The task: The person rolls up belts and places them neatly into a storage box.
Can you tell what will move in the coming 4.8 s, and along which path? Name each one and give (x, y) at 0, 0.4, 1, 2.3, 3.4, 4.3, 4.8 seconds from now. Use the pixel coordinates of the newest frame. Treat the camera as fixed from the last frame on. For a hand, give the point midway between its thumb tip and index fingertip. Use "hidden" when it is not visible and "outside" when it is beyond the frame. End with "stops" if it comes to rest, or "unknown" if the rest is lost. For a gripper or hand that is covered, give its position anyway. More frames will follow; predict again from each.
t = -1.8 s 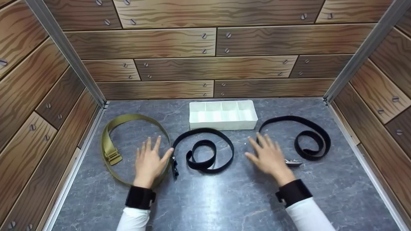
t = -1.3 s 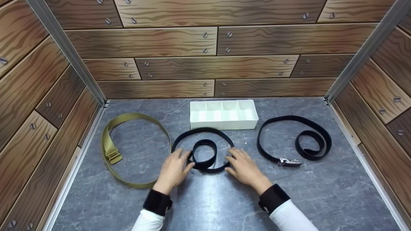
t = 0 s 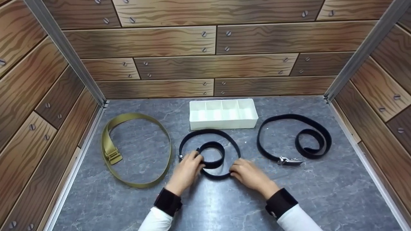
left hand: (210, 164) (215, 172) (209, 170) (212, 175) (211, 175) stops
right hand: (236, 174) (233, 175) (244, 166) (245, 179) (251, 171) (235, 173) (216, 176)

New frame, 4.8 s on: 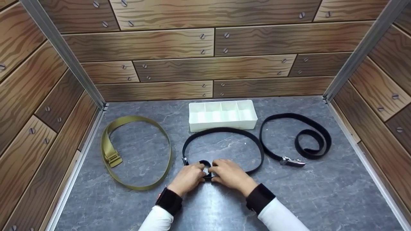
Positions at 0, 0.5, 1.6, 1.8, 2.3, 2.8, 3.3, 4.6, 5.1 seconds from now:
left hand: (210, 180) (211, 175) (209, 169) (209, 168) (209, 170) (210, 170) (209, 171) (209, 170) (208, 173)

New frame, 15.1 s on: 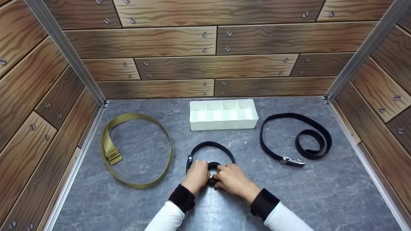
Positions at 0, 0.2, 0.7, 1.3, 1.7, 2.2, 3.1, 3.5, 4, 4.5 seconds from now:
narrow black belt with dark buckle: (211, 165) (211, 165) (211, 166) (211, 165) (213, 167) (211, 165) (211, 167) (212, 172) (214, 176) (214, 177)
right hand: (221, 185) (222, 184) (222, 185) (221, 184) (224, 186) (221, 183) (220, 184) (229, 174) (237, 171) (233, 182)

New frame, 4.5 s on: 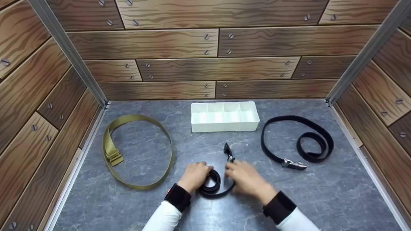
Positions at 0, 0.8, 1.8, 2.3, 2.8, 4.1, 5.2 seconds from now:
right hand: (234, 185) (223, 184) (222, 180) (222, 180) stops

